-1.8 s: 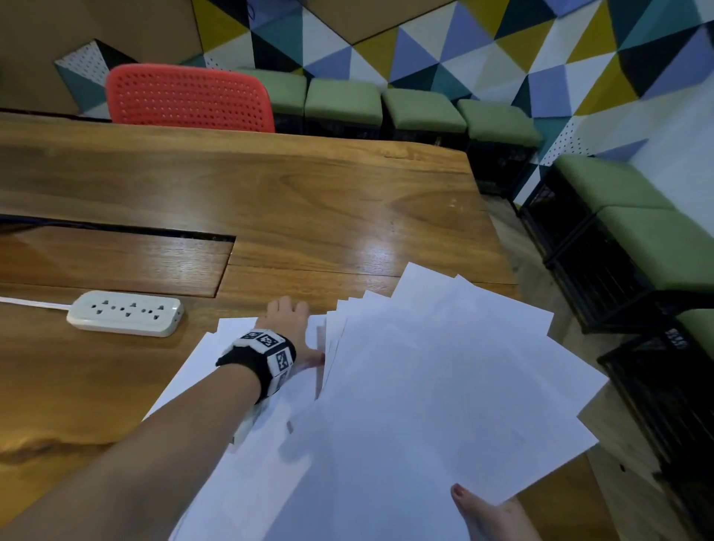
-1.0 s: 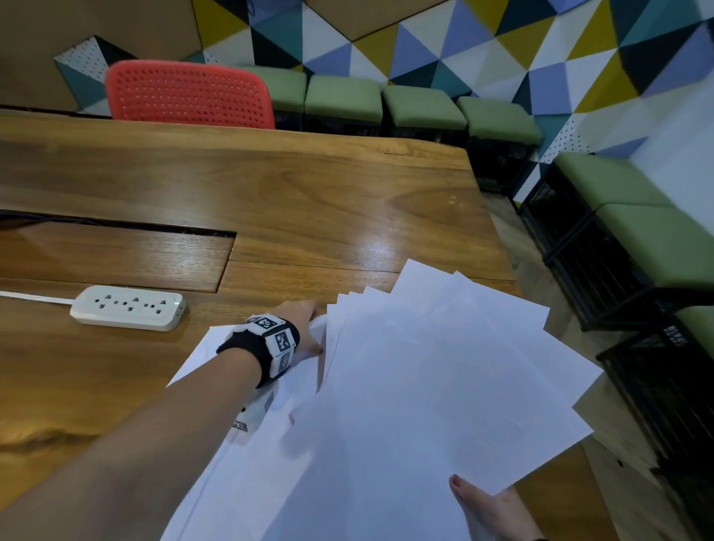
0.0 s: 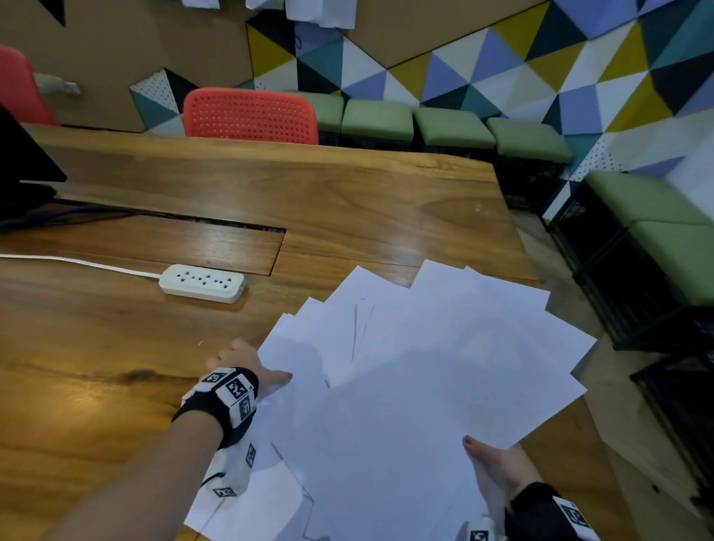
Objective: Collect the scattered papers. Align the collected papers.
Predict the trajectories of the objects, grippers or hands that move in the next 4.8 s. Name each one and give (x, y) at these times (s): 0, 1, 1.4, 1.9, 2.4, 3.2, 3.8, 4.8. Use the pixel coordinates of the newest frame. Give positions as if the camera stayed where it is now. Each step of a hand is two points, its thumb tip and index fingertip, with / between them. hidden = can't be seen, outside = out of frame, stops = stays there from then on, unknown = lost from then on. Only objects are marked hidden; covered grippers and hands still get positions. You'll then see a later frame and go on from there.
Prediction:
stack of white papers: (430, 390) (433, 395) (435, 396) (431, 394) (501, 375) (376, 333) (408, 204) (416, 296)
small bunch of white sheets: (292, 390) (331, 382) (333, 374) (297, 224) (382, 344) hidden hidden hidden
left hand: (291, 374)/(239, 359) (333, 383)/(320, 378) (313, 370)/(311, 370) (248, 242)/(247, 237) (337, 326)/(339, 322) (301, 366)/(301, 340) (329, 312)/(307, 281) (320, 344)/(315, 329)

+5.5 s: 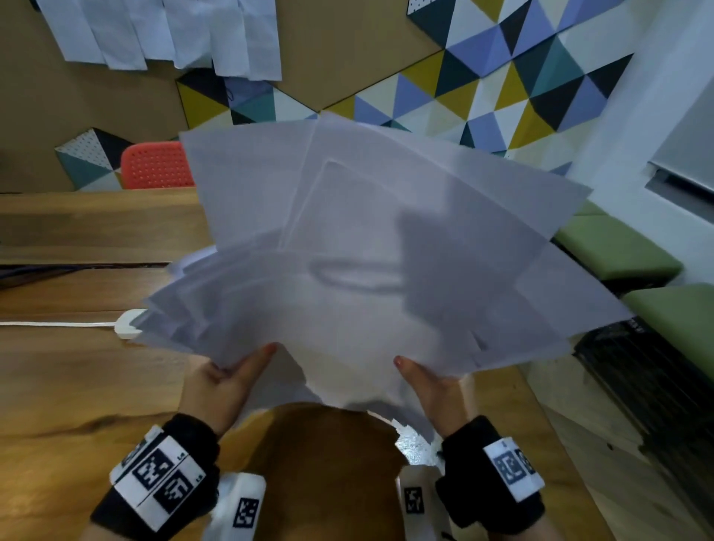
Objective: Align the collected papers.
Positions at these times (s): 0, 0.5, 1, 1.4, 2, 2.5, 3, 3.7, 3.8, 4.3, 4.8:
stack of white papers: (357, 273) (353, 299) (355, 309) (355, 317) (363, 294) (361, 343) (361, 294) (353, 308) (358, 308) (354, 306) (342, 331)
left hand: (286, 352)/(259, 338) (284, 379)/(269, 318) (292, 366)/(286, 316) (297, 347)/(281, 316) (312, 344)/(289, 325) (303, 349)/(287, 321) (301, 360)/(285, 319) (300, 343)/(268, 273) (308, 343)/(257, 261) (307, 357)/(271, 289) (293, 369)/(267, 302)
right hand: (392, 364)/(399, 343) (402, 341)/(414, 308) (411, 340)/(428, 289) (377, 350)/(398, 313) (392, 363)/(402, 349) (383, 383)/(392, 350) (394, 362)/(408, 347) (394, 341)/(421, 304) (391, 350)/(406, 330) (387, 361)/(405, 330) (384, 364)/(410, 320)

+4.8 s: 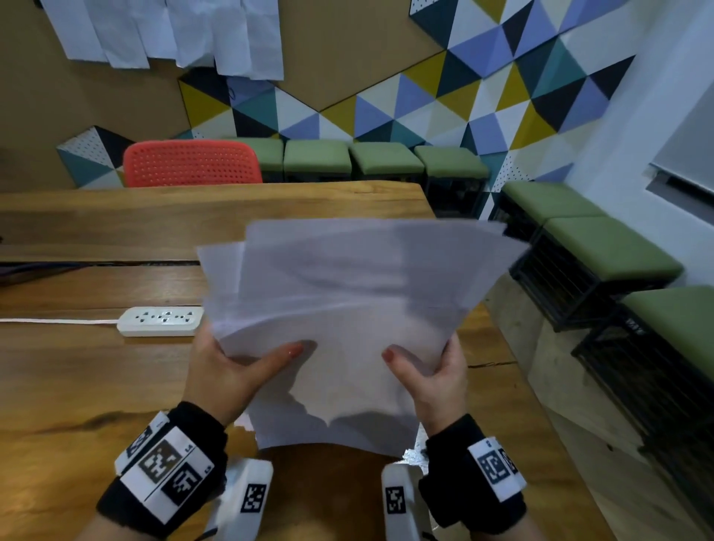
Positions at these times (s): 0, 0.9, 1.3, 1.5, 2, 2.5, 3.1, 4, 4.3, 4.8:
stack of white papers: (346, 329) (338, 315) (331, 342) (334, 356) (340, 369) (345, 362) (346, 360) (343, 373) stops
left hand: (298, 365)/(271, 300) (300, 364)/(267, 289) (299, 368)/(271, 298) (297, 380)/(264, 300) (302, 402)/(283, 333) (313, 371)/(290, 352) (239, 269)/(244, 253) (248, 289)/(258, 288) (251, 297)/(260, 295) (213, 277)/(270, 279)
right hand: (388, 362)/(412, 319) (400, 317)/(456, 252) (396, 293)/(413, 241) (397, 317)/(412, 256) (384, 371)/(407, 319) (393, 374)/(403, 361) (457, 295)/(465, 267) (443, 306)/(430, 305) (451, 308)/(429, 307) (462, 296)/(425, 313)

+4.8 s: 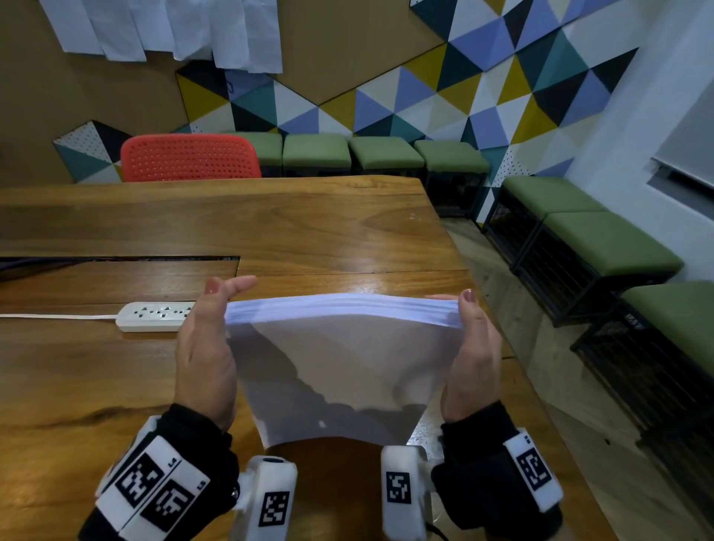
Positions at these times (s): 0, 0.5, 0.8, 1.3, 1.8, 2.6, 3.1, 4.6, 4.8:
stack of white papers: (341, 366) (340, 366) (342, 366) (342, 367) (343, 363) (344, 361) (344, 348) (341, 388) (336, 391)
left hand: (210, 271)/(268, 273) (220, 277)/(275, 276) (252, 293)/(269, 279) (262, 297)/(267, 290) (244, 324)/(255, 288) (295, 374)/(286, 353) (291, 370)/(292, 363) (262, 409)/(253, 382) (277, 407)/(246, 366)
right hand: (461, 291)/(424, 307) (451, 302)/(418, 311) (449, 301)/(434, 330) (440, 309)/(434, 321) (457, 318)/(442, 288) (384, 374)/(389, 364) (384, 379)/(420, 337) (400, 405)/(418, 388) (406, 397)/(425, 374)

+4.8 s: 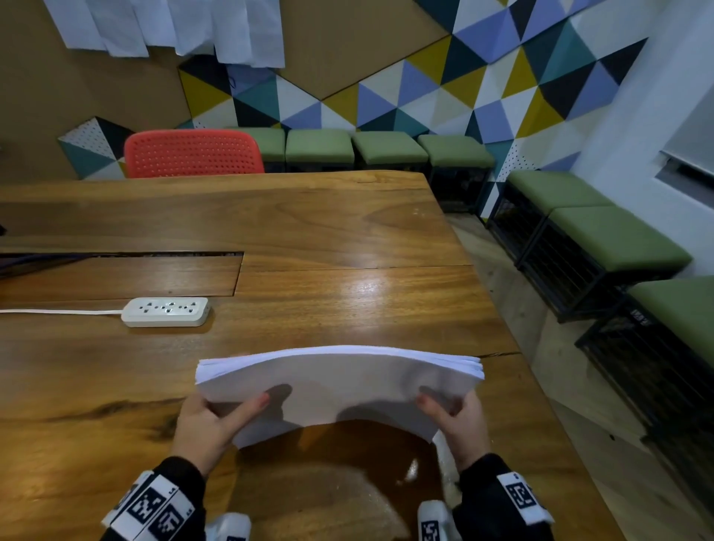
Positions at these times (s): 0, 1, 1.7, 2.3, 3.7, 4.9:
stack of white papers: (340, 386) (338, 391) (341, 384) (341, 384) (335, 348) (338, 359)
left hand: (282, 401)/(251, 360) (235, 332)/(233, 324) (243, 375)/(243, 358) (260, 394)/(255, 378) (296, 369)/(282, 359) (236, 268)/(257, 269)
right hand: (411, 392)/(429, 369) (452, 340)/(442, 343) (432, 377)/(439, 376) (417, 401)/(424, 381) (376, 373)/(382, 357) (442, 296)/(409, 302)

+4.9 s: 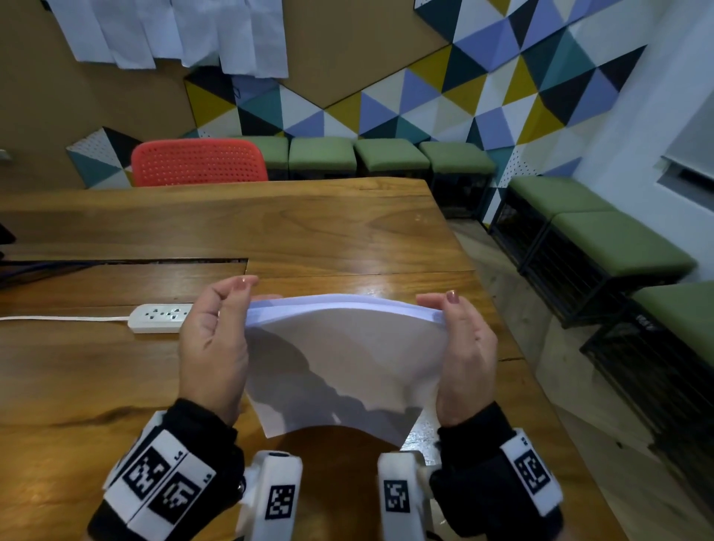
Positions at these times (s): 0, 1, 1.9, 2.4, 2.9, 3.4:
stack of white papers: (341, 364) (344, 361) (345, 354) (338, 354) (332, 424) (331, 426)
left hand: (242, 275)/(262, 276) (264, 327)/(279, 279) (289, 365)/(286, 353) (272, 391)/(276, 383) (276, 432)/(278, 421) (281, 432)/(263, 421)
right hand: (443, 301)/(412, 307) (423, 334)/(425, 281) (385, 374)/(389, 362) (387, 395)/(390, 376) (381, 431)/(387, 412) (385, 434)/(387, 413)

